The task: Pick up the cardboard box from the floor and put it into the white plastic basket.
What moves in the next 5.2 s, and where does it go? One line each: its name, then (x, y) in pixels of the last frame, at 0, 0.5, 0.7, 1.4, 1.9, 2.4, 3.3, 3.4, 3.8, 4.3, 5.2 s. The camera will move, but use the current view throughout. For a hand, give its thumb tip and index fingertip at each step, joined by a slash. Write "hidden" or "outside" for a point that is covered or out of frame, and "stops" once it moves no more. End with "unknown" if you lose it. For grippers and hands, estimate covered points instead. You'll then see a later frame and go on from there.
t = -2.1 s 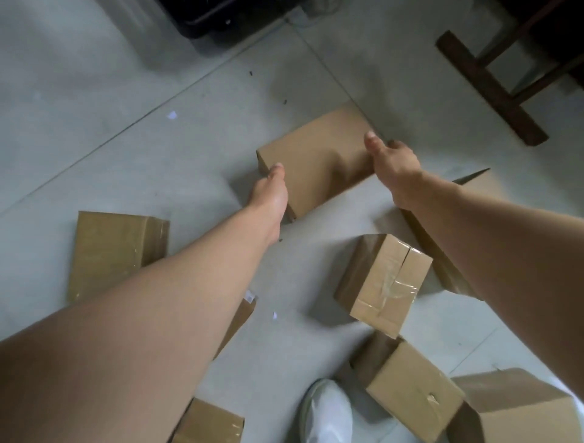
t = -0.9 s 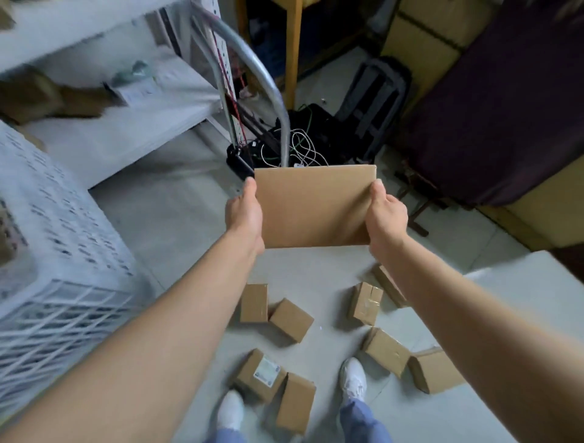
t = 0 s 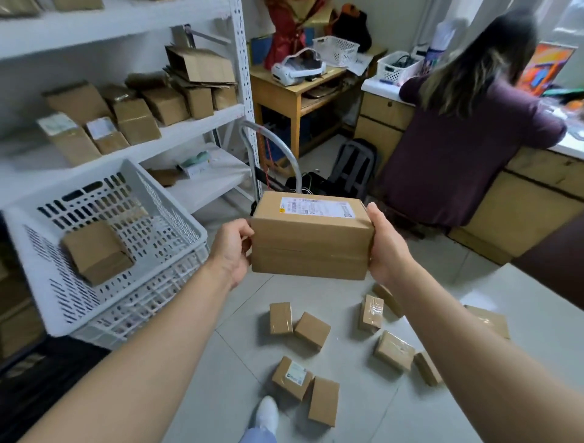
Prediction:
brown cardboard box with shipping label: (311, 235) (243, 250) (182, 250) (84, 233) (111, 210) (133, 215) (140, 224) (143, 228) (143, 228) (143, 228) hidden
left hand: (252, 236)/(258, 228) (175, 268)/(181, 264) (102, 274)/(102, 273) (3, 276)/outside (50, 207)/(53, 197) (92, 201)/(99, 192) (111, 206)/(120, 199) (108, 194)/(116, 189) (99, 133)/(106, 131) (240, 226)/(254, 233) (364, 236)/(374, 248)
right hand: (365, 205)/(351, 216) (296, 240)/(286, 231) (231, 223)/(228, 224) (120, 202)/(125, 214) (130, 186)/(128, 199) (138, 204)/(137, 214) (147, 218)/(145, 222) (143, 206)/(138, 214) (133, 143)/(136, 156) (276, 244)/(284, 264) (464, 296)/(437, 300)

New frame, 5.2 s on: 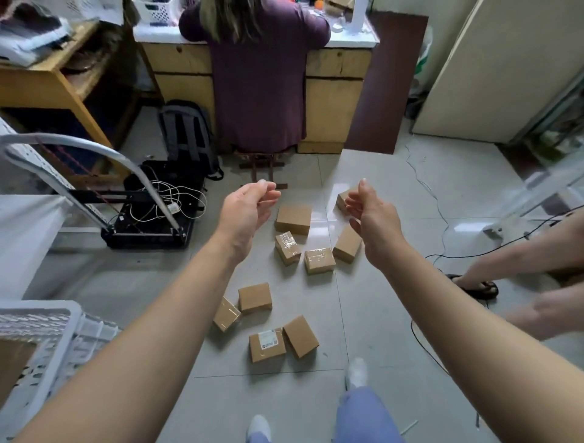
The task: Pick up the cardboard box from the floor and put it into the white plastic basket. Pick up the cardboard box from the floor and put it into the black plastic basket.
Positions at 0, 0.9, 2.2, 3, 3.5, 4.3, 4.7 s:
cardboard box with label and handwritten number: (293, 219) (293, 219) (293, 218) (312, 156) (334, 152) (302, 217) (148, 331)
left hand: (263, 183)/(278, 187) (329, 135)/(337, 135) (283, 207)/(280, 213) (286, 124)/(294, 135) (310, 111)/(321, 132) (299, 246)/(305, 232) outside
right hand: (361, 180)/(345, 196) (389, 127)/(382, 141) (307, 204)/(307, 213) (346, 119)/(337, 130) (388, 107)/(378, 118) (379, 151)/(365, 176) (200, 292)/(189, 301)

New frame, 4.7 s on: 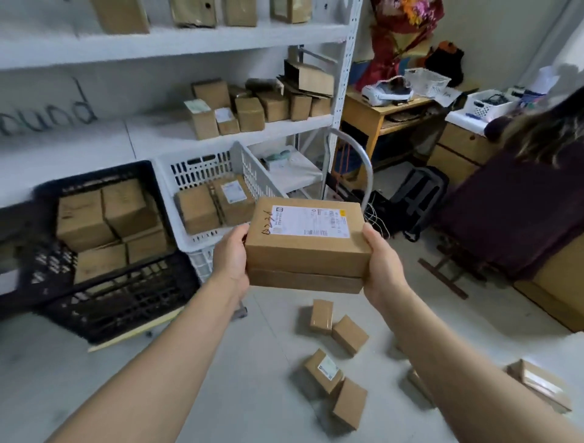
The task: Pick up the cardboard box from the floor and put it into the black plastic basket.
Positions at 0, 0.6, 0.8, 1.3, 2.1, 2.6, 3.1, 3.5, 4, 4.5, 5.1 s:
cardboard box with label and handwritten number: (307, 244) (189, 206) (155, 208) (125, 236) (133, 287) (131, 286) (106, 261) (106, 261) hidden hidden hidden
left hand: (249, 226)/(259, 229) (98, 193)/(108, 188) (61, 197)/(69, 192) (26, 214)/(37, 219) (68, 232)/(75, 232) (56, 225)/(65, 223) (142, 171)/(149, 171) (277, 219)/(281, 221) (359, 268)/(358, 275) (376, 239)/(377, 244) (353, 296)/(353, 300)
right hand: (362, 227)/(350, 231) (206, 172)/(203, 177) (165, 165)/(166, 172) (119, 200)/(124, 205) (109, 245)/(112, 258) (109, 230)/(112, 241) (164, 191)/(169, 204) (313, 253)/(301, 258) (414, 318)/(395, 320) (427, 278)/(413, 283) (385, 316)/(376, 325)

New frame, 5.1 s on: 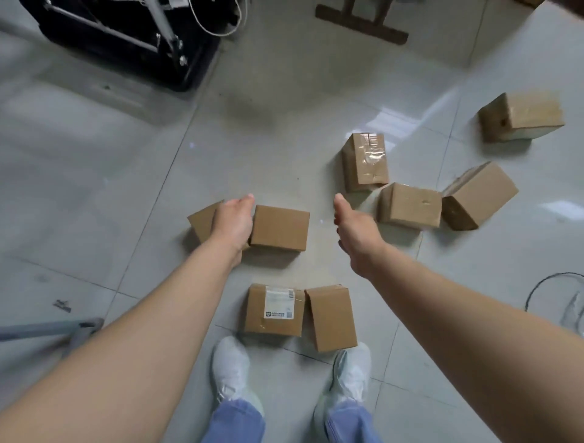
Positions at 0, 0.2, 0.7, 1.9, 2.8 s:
small taped cardboard box with label: (205, 222) (205, 222) (222, 232) (178, 167) hidden
left hand: (249, 195)/(253, 208) (255, 203)/(256, 216) (198, 211)/(197, 209) (79, 141)/(122, 169) unknown
right hand: (335, 196)/(328, 224) (313, 212)/(309, 233) (266, 202)/(263, 210) (225, 76)/(216, 126) unknown

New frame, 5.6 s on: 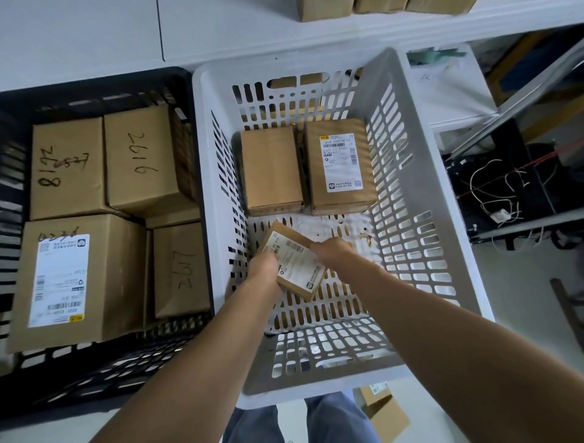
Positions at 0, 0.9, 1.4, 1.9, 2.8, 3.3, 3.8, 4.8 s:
small taped cardboard box with label: (294, 259) (286, 252) (289, 299) stops
small cardboard box with wraparound label: (390, 420) (390, 420) (390, 420) (390, 420) (390, 420) (390, 420) (387, 423) outside
left hand: (271, 257)/(280, 258) (261, 206)/(273, 217) (433, 162)/(438, 161) outside outside outside (412, 422)/(403, 405) outside
right hand: (315, 245)/(316, 258) (317, 215)/(318, 220) (531, 217)/(472, 234) outside outside outside outside/(385, 440) outside

